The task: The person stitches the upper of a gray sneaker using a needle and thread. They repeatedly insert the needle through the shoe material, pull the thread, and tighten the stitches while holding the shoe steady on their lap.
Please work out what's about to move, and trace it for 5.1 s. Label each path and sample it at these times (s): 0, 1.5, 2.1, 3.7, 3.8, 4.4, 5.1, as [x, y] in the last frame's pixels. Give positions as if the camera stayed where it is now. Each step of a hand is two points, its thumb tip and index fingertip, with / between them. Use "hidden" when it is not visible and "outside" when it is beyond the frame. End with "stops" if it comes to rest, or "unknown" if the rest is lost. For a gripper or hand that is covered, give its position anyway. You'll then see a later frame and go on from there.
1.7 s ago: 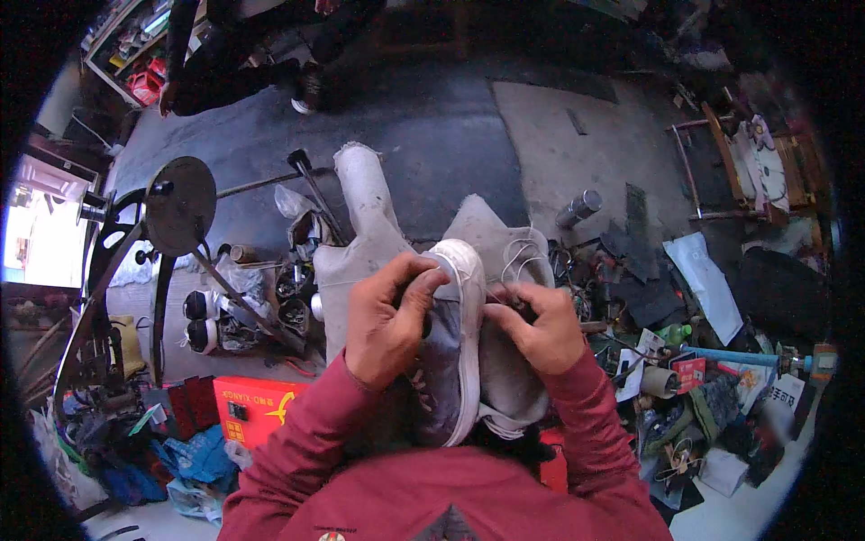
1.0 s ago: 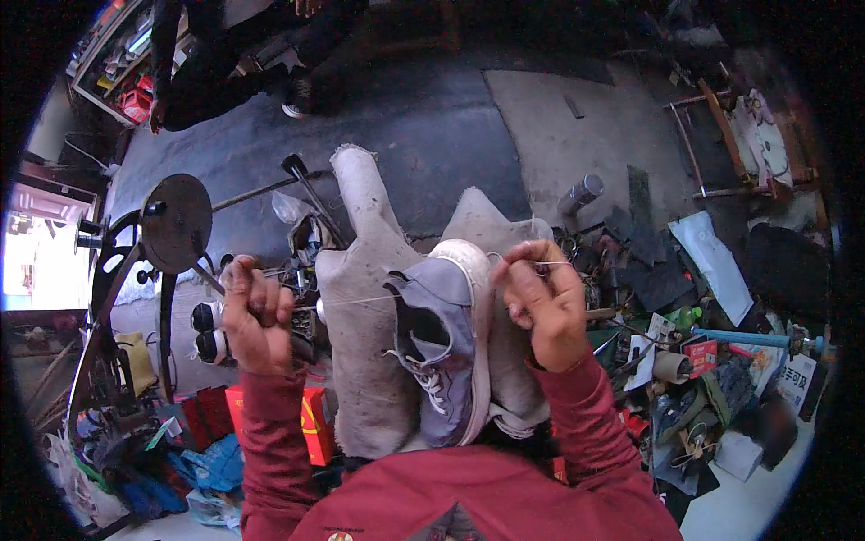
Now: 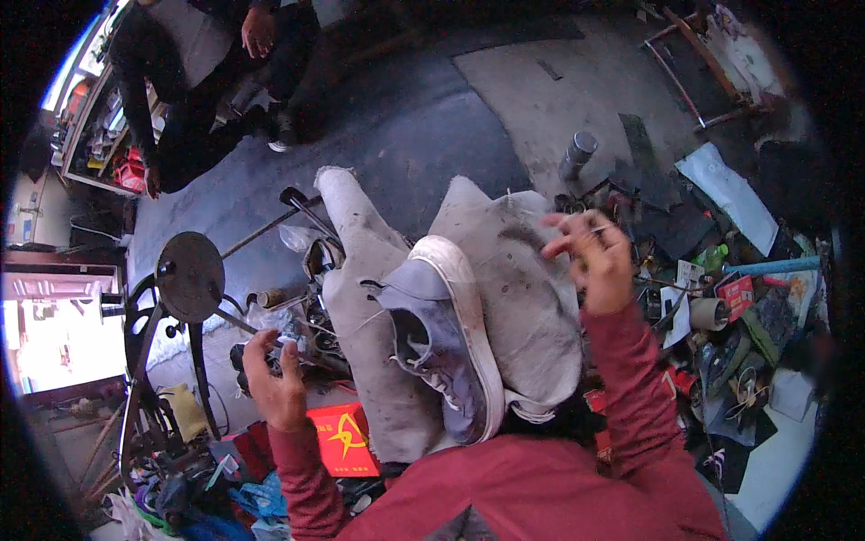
gray sneaker with white sole: [442, 341] [452, 332] [447, 319] [462, 345] [464, 346] [465, 346] [462, 339]
stitching needle (hooked awl): [584, 231] [475, 288] [476, 280] [474, 286] [474, 287] [485, 287] [498, 276]
white thread: [497, 277] [501, 261] [501, 261] [522, 210] [523, 211] [525, 214] [496, 258]
left hand: [287, 339]/[272, 331] [453, 304]/[449, 285] [456, 299]/[451, 286] [406, 315]/[410, 319] [406, 312]/[412, 311] [437, 311]/[455, 289] [441, 312]/[445, 314]
right hand: [576, 223]/[564, 235] [497, 294]/[481, 285] [491, 291]/[482, 278] [482, 296]/[486, 279] [483, 294]/[487, 277] [486, 295]/[492, 270] [482, 293]/[523, 263]

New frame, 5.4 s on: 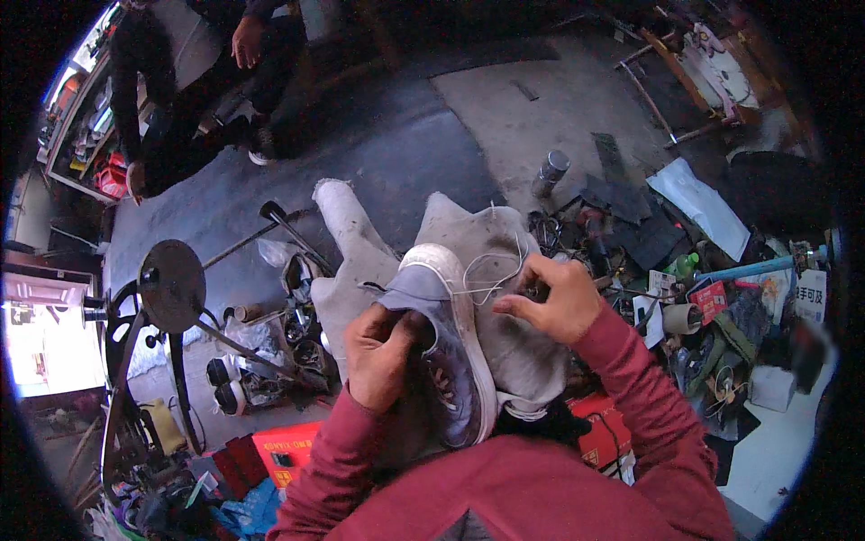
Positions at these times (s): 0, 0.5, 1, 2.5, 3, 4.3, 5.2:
stitching needle (hooked awl): [519, 289] [557, 293] [482, 288] [620, 252] [692, 269] [482, 312] [479, 309]
white thread: [489, 275] [496, 276] [470, 272] [528, 261] [553, 260] [353, 337] [486, 285]
left hand: [414, 320]/[421, 302] [424, 324]/[429, 292] [363, 326]/[363, 320] [439, 291]/[435, 285] [436, 301]/[433, 291] [258, 333]/[277, 332] [421, 322]/[413, 337]
right hand: [492, 301]/[528, 286] [591, 221]/[576, 258] [449, 314]/[478, 280] [648, 225]/[615, 242] [721, 249]/[702, 246] [450, 312]/[477, 313] [502, 326]/[476, 290]

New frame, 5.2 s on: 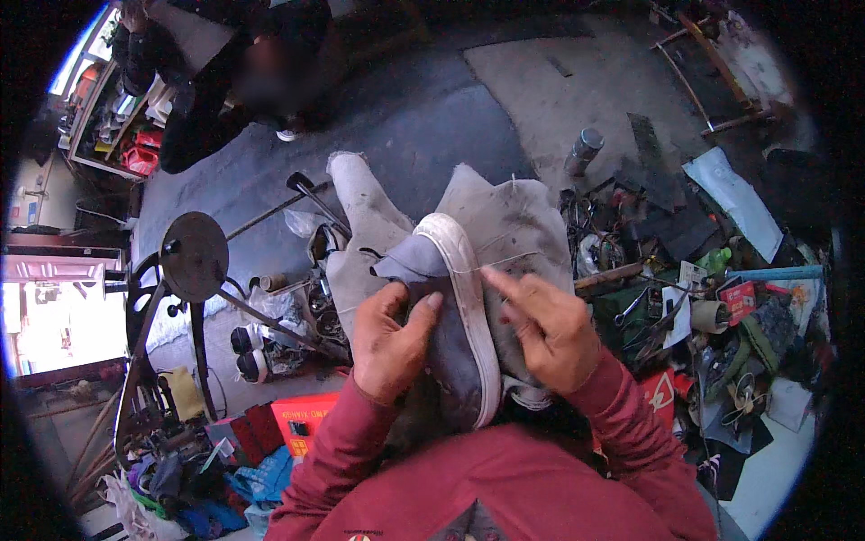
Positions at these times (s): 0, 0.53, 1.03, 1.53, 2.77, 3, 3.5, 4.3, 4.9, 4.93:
stitching needle (hooked awl): [495, 287] [485, 300] [476, 279] [478, 281] [482, 283] [478, 285] [479, 282] [475, 285] [493, 277] [495, 277]
white thread: [503, 261] [503, 261] [503, 261] [503, 261] [387, 314] [395, 318] hidden hidden [480, 274] [483, 275]
left hand: [436, 297]/[427, 312] [446, 299]/[428, 318] [459, 300]/[452, 287] [458, 300]/[457, 283] [407, 304]/[404, 302] [377, 328]/[371, 331] [419, 293]/[425, 279] [438, 301]/[459, 263] [433, 301]/[447, 289] [432, 300]/[446, 290]
right hand: [518, 306]/[492, 266] [509, 326]/[479, 283] [500, 289]/[483, 277] [500, 288]/[487, 280] [496, 291]/[492, 281] [491, 291]/[487, 280] [491, 287]/[493, 270] [477, 294]/[489, 274] [483, 292]/[528, 264] [487, 292]/[532, 267]

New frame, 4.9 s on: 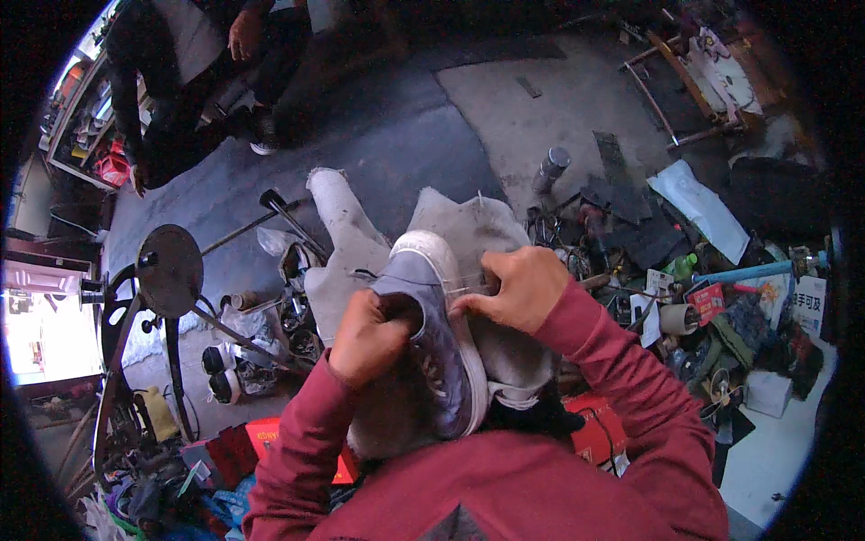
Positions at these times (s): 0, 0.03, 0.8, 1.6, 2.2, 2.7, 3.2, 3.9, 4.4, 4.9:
stitching needle (hooked awl): [470, 289] [472, 290] hidden [476, 290] [447, 291] [460, 297] [471, 302] [472, 303] [533, 263] [459, 323]
white thread: [459, 287] [462, 287] [485, 294] [454, 285] [433, 287] [469, 275] [360, 309] [345, 316] [480, 293] [342, 318]
left hand: [413, 314]/[427, 302] [412, 313]/[425, 303] [411, 311]/[422, 273] [347, 327]/[364, 343] [420, 298]/[416, 292] [419, 292]/[417, 287] [287, 273]/[306, 271] [295, 329]/[264, 307] [426, 331]/[413, 314] [423, 327]/[426, 312]
right hand: [461, 304]/[503, 277] [465, 304]/[507, 279] [541, 297]/[541, 311] [459, 316]/[479, 291] [480, 306]/[471, 291] [524, 271]/[527, 245] [447, 312]/[473, 305] [444, 309]/[468, 303] [527, 277]/[525, 240] [486, 347]/[459, 311]

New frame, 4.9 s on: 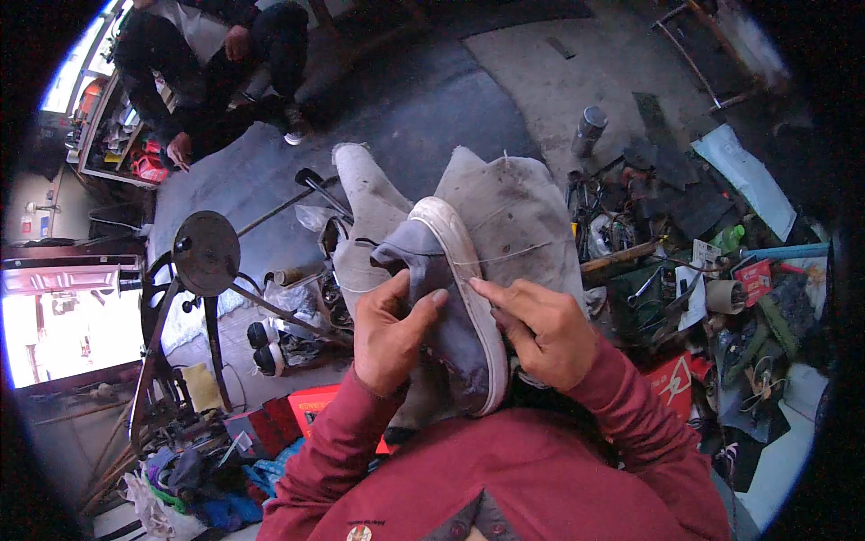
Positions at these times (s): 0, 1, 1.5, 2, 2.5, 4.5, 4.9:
gray sneaker with white sole: [449, 306] [458, 293] [456, 289] [454, 289] [445, 290] stops
stitching needle (hooked awl): [478, 291] [490, 273] [488, 272] [490, 259] [480, 262] hidden hidden
white thread: [508, 254] [508, 254] [508, 254] [456, 264] [386, 277] [492, 248] [508, 262]
left hand: [442, 295]/[446, 280] [465, 299]/[461, 280] [465, 292]/[453, 281] [411, 282]/[416, 265] [347, 279]/[372, 285] [424, 263]/[438, 250] [432, 254]/[444, 240]
right hand: [508, 317]/[477, 278] [507, 283]/[497, 270] [495, 276]/[505, 265] [495, 266]/[503, 254] [488, 268]/[498, 255] [526, 284]/[502, 234] [570, 251]/[573, 282]

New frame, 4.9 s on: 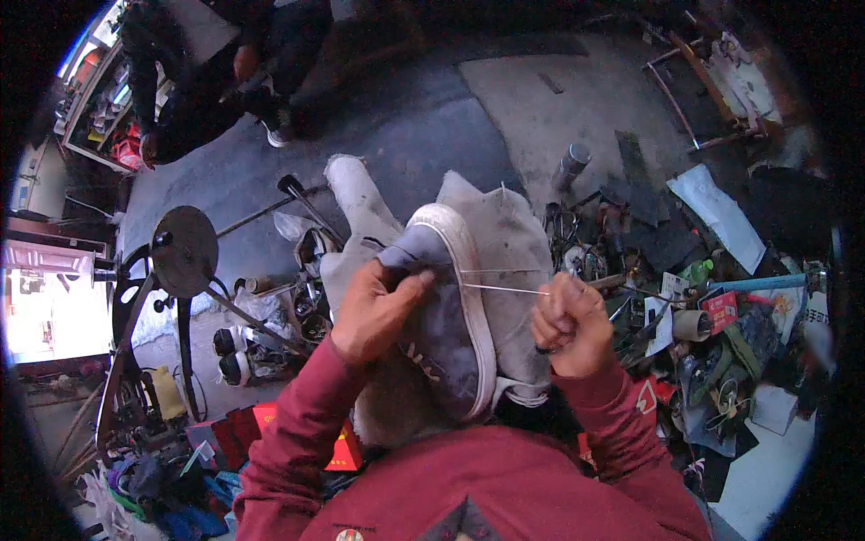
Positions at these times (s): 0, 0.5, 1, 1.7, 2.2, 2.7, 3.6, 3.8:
stitching needle (hooked awl): hidden [484, 279] [478, 284] [457, 288] hidden hidden hidden hidden
white thread: [503, 288] [471, 272] [473, 275] [441, 276] [478, 263] [474, 287] [331, 266] [337, 275]
left hand: [429, 275]/[438, 263] [335, 279]/[336, 278] [421, 306]/[433, 303] [430, 282]/[428, 277] [431, 273]/[429, 271] [358, 247]/[392, 248] [233, 220]/[248, 202] [227, 236]/[242, 221]
right hand: [565, 281]/[563, 309] [455, 311]/[489, 276] [479, 300]/[498, 282] [500, 297]/[493, 283] [521, 268]/[525, 238] [506, 301]/[510, 316] [458, 339]/[478, 334] [456, 337]/[477, 335]

